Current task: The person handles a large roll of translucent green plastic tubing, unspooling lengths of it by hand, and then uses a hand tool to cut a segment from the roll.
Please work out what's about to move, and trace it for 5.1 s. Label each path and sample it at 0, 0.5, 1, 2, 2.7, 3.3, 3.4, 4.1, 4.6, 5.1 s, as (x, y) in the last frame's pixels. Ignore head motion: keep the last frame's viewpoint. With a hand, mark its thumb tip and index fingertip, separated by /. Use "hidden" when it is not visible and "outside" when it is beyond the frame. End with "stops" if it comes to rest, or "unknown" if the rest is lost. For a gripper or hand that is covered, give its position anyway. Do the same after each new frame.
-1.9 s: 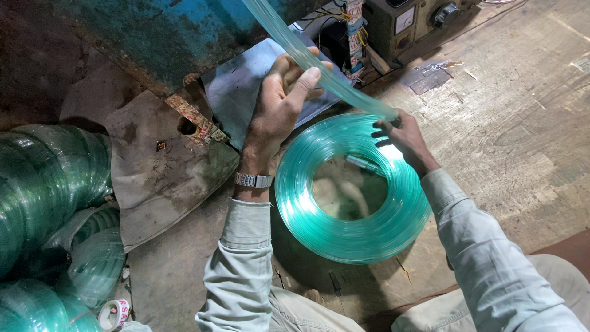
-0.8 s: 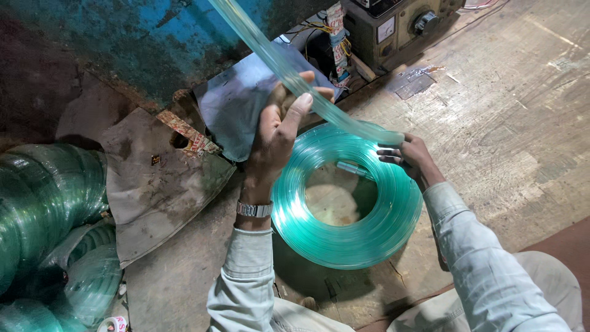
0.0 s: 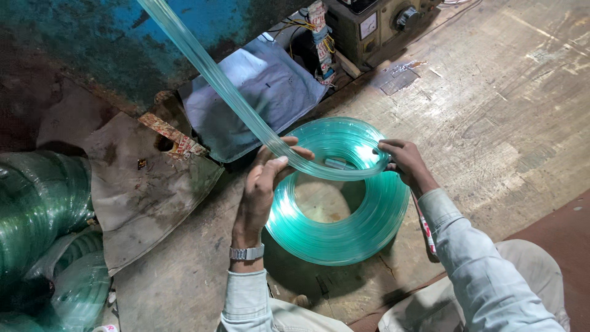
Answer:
coil of translucent green tubing: (336, 191) (331, 193) (328, 193) (327, 193) (327, 193) (326, 193) (324, 193) (322, 192) (327, 188) (326, 190)
left hand: (283, 159)/(296, 140) (303, 180)/(316, 160) (312, 194)/(326, 178) (326, 216)/(328, 208) (320, 232)/(316, 220) (312, 228)/(302, 213) (299, 215)/(290, 206) (261, 199)/(261, 194) (264, 200)/(266, 195) (263, 196)/(267, 199)
right hand: (376, 145)/(378, 142) (377, 157)/(382, 151) (380, 172)/(387, 158) (385, 187)/(389, 172) (381, 205)/(390, 187) (339, 252)/(330, 237) (341, 251)/(331, 237) (367, 231)/(363, 221) (357, 247)/(348, 243) (333, 250)/(321, 243)

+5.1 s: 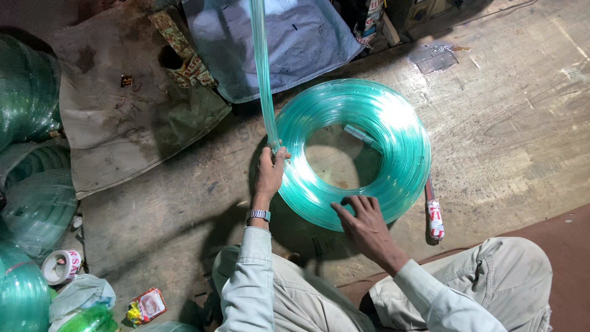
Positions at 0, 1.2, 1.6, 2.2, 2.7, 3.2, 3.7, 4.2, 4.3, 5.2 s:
coil of translucent green tubing: (352, 154) (355, 153) (356, 153) (358, 152) (367, 153) (376, 151) (359, 156) (357, 159) stops
left hand: (283, 146)/(282, 150) (288, 135)/(272, 121) (292, 137)/(278, 122) (305, 79)/(292, 65) (373, 15)/(355, 12) outside (296, 105)/(301, 95) (289, 130)/(298, 118) stops
right hand: (344, 216)/(334, 206) (324, 208)/(311, 198) (321, 209)/(315, 205) (318, 205)/(314, 194) (343, 112)/(354, 90) outside (399, 22)/(414, 3) (400, 42)/(411, 21) (395, 47)/(410, 25) (406, 64)/(419, 50)

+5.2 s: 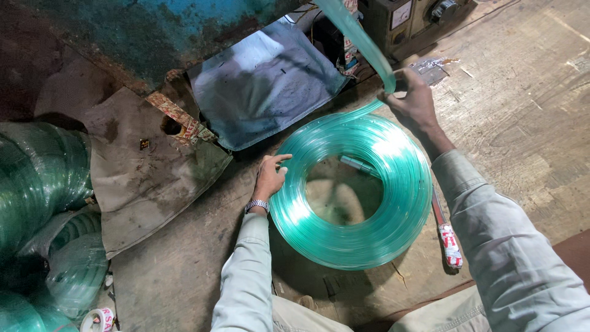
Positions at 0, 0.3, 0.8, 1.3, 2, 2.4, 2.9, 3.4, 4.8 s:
left hand: (286, 170)/(292, 156) (286, 170)/(291, 155) (284, 178)/(287, 161) (283, 192)/(283, 173) (282, 194)/(279, 177) (283, 201)/(278, 182) (298, 111)/(278, 85) (338, 120)/(316, 90) (327, 202)/(325, 177)
right hand: (381, 92)/(391, 78) (395, 96)/(404, 83) (397, 112)/(405, 100) (399, 126)/(406, 115) (405, 142)/(409, 129) (407, 151)/(406, 134) (406, 175)/(404, 159) (426, 175)/(412, 160) (409, 178)/(416, 163)

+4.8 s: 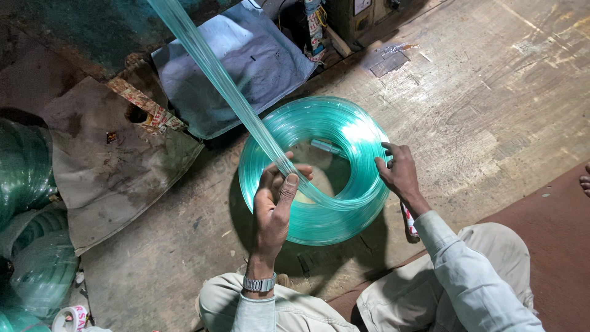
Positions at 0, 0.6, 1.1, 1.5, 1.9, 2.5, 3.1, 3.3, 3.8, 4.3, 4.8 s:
left hand: (293, 177)/(291, 154) (287, 193)/(293, 175) (284, 201)/(289, 182) (277, 207)/(283, 189) (275, 213)/(282, 197) (278, 212)/(278, 208) (274, 215)/(264, 210) (272, 211)/(258, 206) (272, 213)/(253, 204) (252, 184)/(234, 178) (255, 182)/(238, 173)
right hand: (377, 159)/(383, 144) (379, 168)/(385, 150) (377, 179)/(389, 160) (372, 188)/(388, 166) (370, 191)/(388, 169) (335, 231)/(329, 222) (333, 232)/(329, 229) (331, 231)/(327, 227) (307, 235)/(301, 231) (296, 231)/(289, 221) (293, 232)/(280, 221)

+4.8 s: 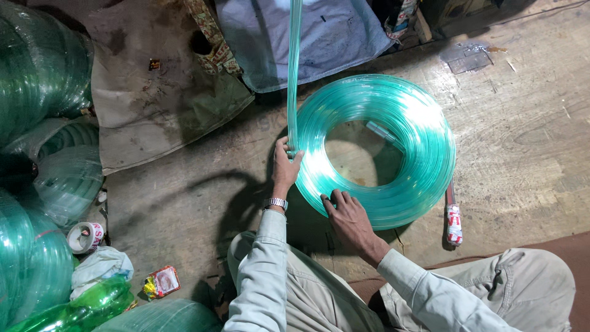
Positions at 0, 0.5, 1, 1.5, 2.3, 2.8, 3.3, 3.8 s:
left hand: (301, 153)/(286, 139) (299, 148)/(288, 134) (300, 146)/(293, 131) (302, 122)/(301, 107) (303, 124)/(307, 108) (303, 126)/(311, 111) stops
right hand: (334, 213)/(324, 200) (331, 207)/(321, 193) (326, 205)/(320, 194) (332, 156)/(331, 140) outside (403, 11)/outside (406, 33)/(417, 10) (408, 52)/(420, 31)

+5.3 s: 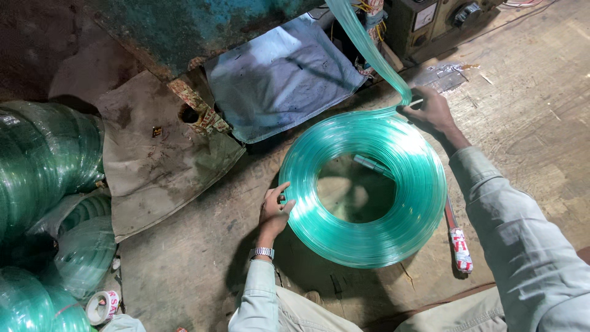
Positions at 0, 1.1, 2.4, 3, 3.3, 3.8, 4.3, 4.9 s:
coil of translucent green tubing: (362, 188) (368, 190) (382, 192) (376, 192) (368, 190) stops
left hand: (294, 201)/(288, 184) (301, 158)/(294, 143) (384, 90)/(371, 61) (356, 147)/(354, 115) (357, 155)/(357, 127) (368, 177)/(368, 151) (370, 196)/(373, 172) (373, 206)/(369, 192)
right hand: (399, 108)/(405, 96) (422, 126)/(421, 108) (453, 158)/(437, 147) (429, 156)/(437, 146) (431, 160)/(434, 147) (429, 166)/(435, 151) (431, 171)/(435, 154) (432, 182)/(445, 165)

